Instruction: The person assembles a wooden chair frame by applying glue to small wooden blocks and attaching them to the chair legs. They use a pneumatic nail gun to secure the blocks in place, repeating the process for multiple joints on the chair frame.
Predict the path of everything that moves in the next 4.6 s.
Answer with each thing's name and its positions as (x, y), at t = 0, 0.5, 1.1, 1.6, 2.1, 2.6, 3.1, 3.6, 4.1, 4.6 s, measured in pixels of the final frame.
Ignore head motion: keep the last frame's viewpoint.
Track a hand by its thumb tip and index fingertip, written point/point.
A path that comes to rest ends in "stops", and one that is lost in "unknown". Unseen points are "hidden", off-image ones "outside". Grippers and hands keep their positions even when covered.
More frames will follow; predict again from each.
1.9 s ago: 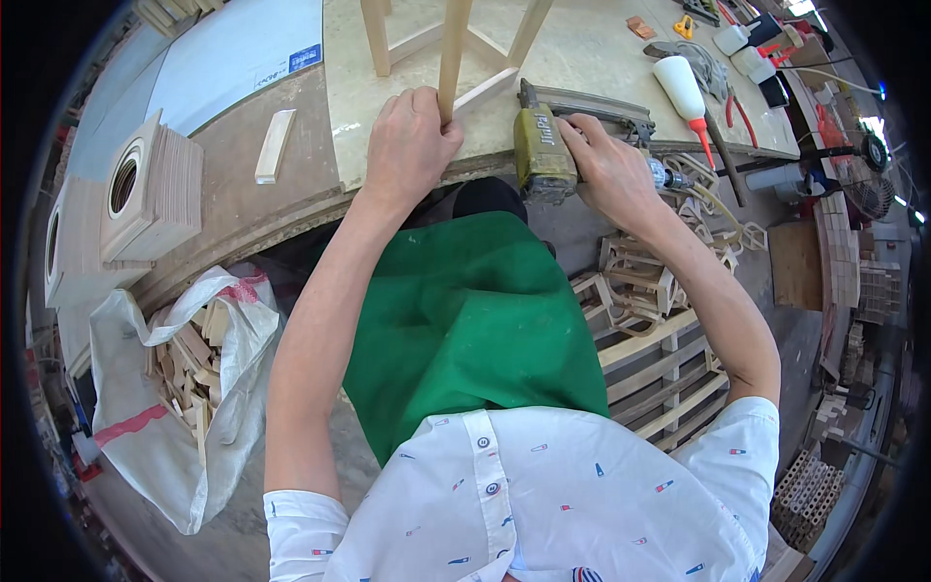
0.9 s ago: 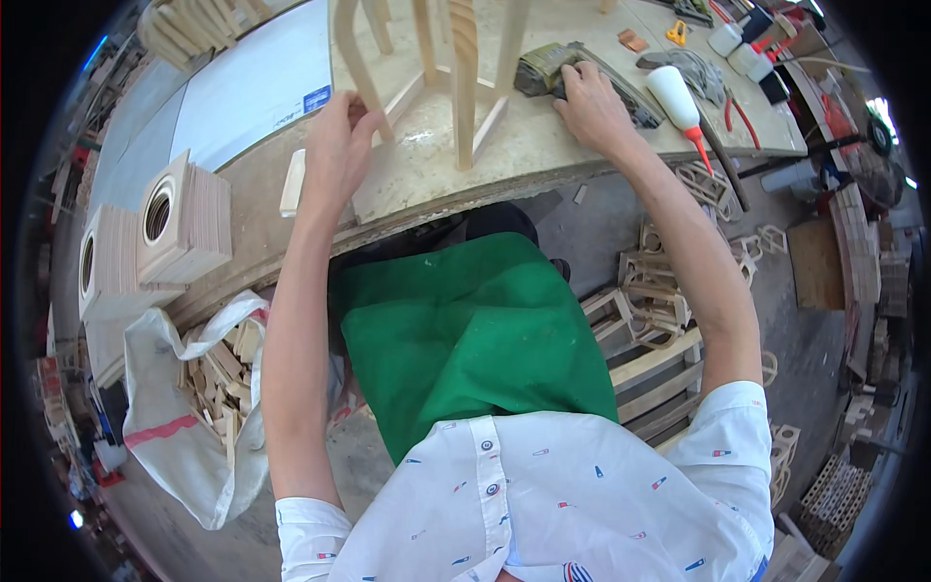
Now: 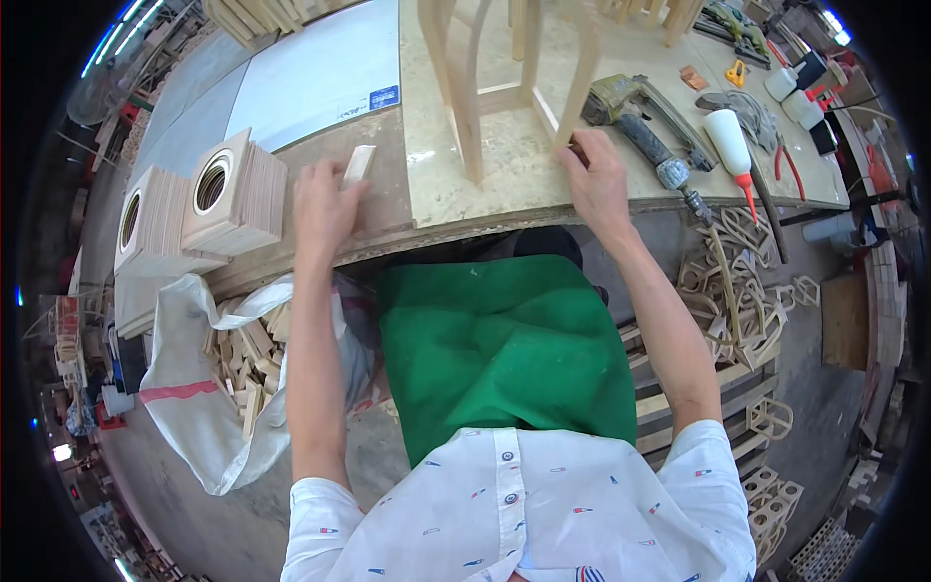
arched wooden frame: (502, 73) (503, 74) (504, 59) (499, 61) (500, 62) (509, 52) (495, 67) stops
green pneumatic nail gun: (640, 124) (640, 124) (640, 124) (640, 124) (640, 124) (638, 116) (665, 201) (565, 247) stops
small wooden block: (356, 170) (478, 244) (522, 157) (517, 164) (520, 164) (538, 154) stops
left hand: (358, 182)/(338, 170) (475, 241)/(466, 232) (487, 184)/(498, 154) (487, 182)/(495, 150) (495, 185)/(509, 156) (490, 184)/(504, 156) (494, 179)/(502, 155) (493, 182)/(507, 153) (495, 182)/(506, 155) (485, 184)/(507, 154)
right hand: (562, 150)/(567, 137) (510, 244)/(500, 225) (546, 165)/(541, 159) (536, 163)/(532, 156) (537, 165)/(532, 160) (627, 120)/(634, 109) (672, 175)/(653, 180) (583, 232)/(556, 230) (575, 237)/(551, 234) (575, 238)/(551, 235)

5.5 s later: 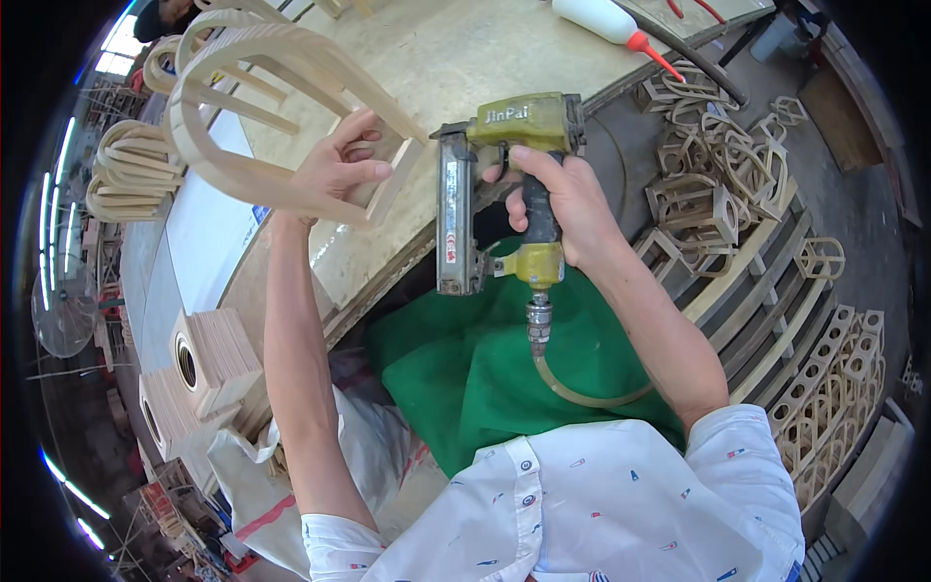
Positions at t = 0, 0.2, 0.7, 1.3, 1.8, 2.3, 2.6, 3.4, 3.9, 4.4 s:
arched wooden frame: (291, 124) (291, 118) (289, 120) (308, 130) (302, 132) (302, 135) (298, 128) (296, 132) (301, 123) (262, 113)
green pneumatic nail gun: (516, 175) (512, 170) (509, 167) (505, 171) (510, 188) (506, 187) (507, 185) (504, 188) (493, 54) (520, 64)
small wooden block: (393, 180) (397, 178) (397, 178) (402, 175) (400, 178) (398, 176) (398, 176) (397, 179) (401, 176) (388, 161)
left hand: (387, 167)/(389, 113) (404, 172)/(412, 118) (406, 166)/(410, 120) (410, 167)/(415, 121) (409, 168)/(413, 121) (409, 168)/(412, 122) (408, 168)/(410, 122) (404, 170)/(409, 123) (346, 164)/(349, 133) (381, 119)/(391, 104)
right hand: (519, 147)/(496, 154) (512, 143)/(493, 152) (509, 141)/(493, 152) (524, 185)/(489, 144) (519, 199)/(486, 165) (512, 198)/(480, 168) (512, 202)/(483, 172) (511, 204)/(484, 174) (509, 93)/(511, 68) (498, 37)/(502, 53)

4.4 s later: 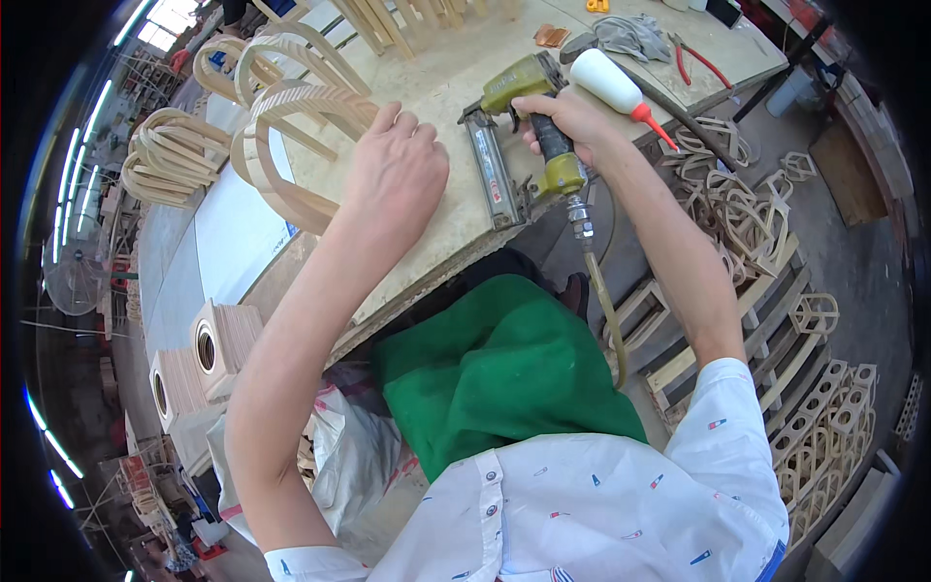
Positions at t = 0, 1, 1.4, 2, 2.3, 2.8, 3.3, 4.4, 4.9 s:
arched wooden frame: (313, 153) (346, 244) (348, 242) (347, 240) (345, 236) (350, 237) (350, 239) (329, 244) (315, 187)
green pneumatic nail gun: (531, 131) (535, 131) (533, 135) (540, 116) (515, 110) (493, 132) (484, 135) (490, 124) (465, 136)
small wooden block: (412, 205) (389, 173) (384, 172) (387, 169) (388, 166) (392, 164) (391, 165) (404, 186) (293, 105)
left hand: (410, 174)/(419, 162) (392, 197)/(377, 216) (411, 185)/(409, 209) (418, 182)/(413, 201) (410, 176)/(410, 200) (409, 178)/(419, 198) (410, 179)/(413, 196) (357, 315)/(364, 296) (291, 295)/(283, 269)
right hand: (515, 104)/(518, 118) (529, 112)/(532, 130) (528, 114)/(530, 129) (524, 98)/(525, 104) (469, 109)/(489, 108) (438, 140)/(473, 141) (421, 142)/(460, 134) (471, 143)/(468, 119) (448, 88)/(444, 94)

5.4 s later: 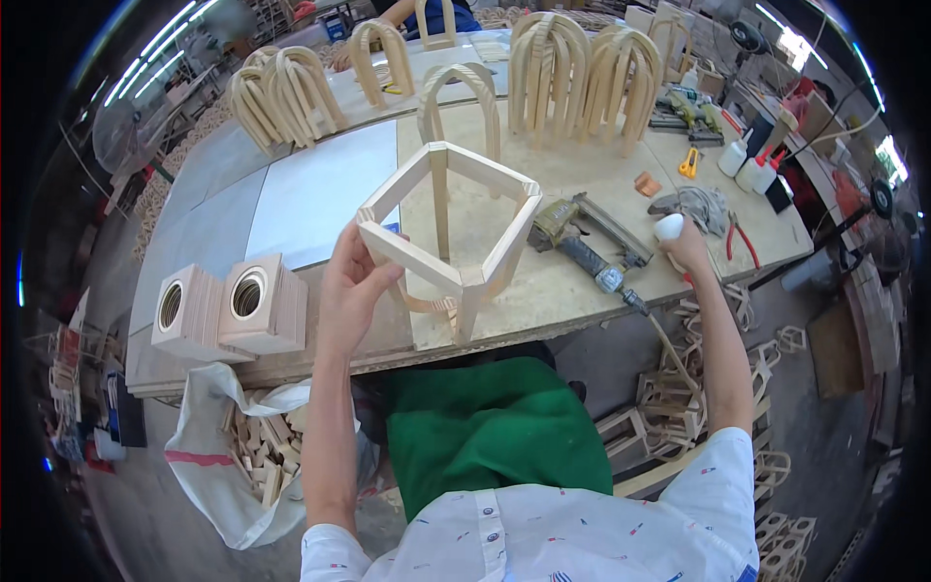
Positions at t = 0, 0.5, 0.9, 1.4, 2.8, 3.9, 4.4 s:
arched wooden frame: (448, 233) (472, 257) (487, 277) (490, 287) (487, 284) (483, 283) (472, 271)
small wooden block: (400, 180) (429, 194) (465, 199) (471, 207) (457, 213) (459, 211) (448, 198)
large white glue bottle with red nozzle: (671, 233) (694, 76) (412, 73) (438, 88) (596, 91) (659, 133) (668, 168)
left hand: (397, 265)/(387, 224) (397, 262)/(400, 219) (414, 263)/(417, 211) (419, 263)/(428, 230) (415, 264)/(421, 216) (418, 263)/(430, 234) (413, 251)/(423, 231)
right hand: (660, 240)/(676, 218) (745, 71)/(687, 24) (487, 36)/(464, 20) (495, 58)/(472, 46) (621, 76)/(601, 60) (671, 120)/(646, 104) (686, 155)/(658, 131)

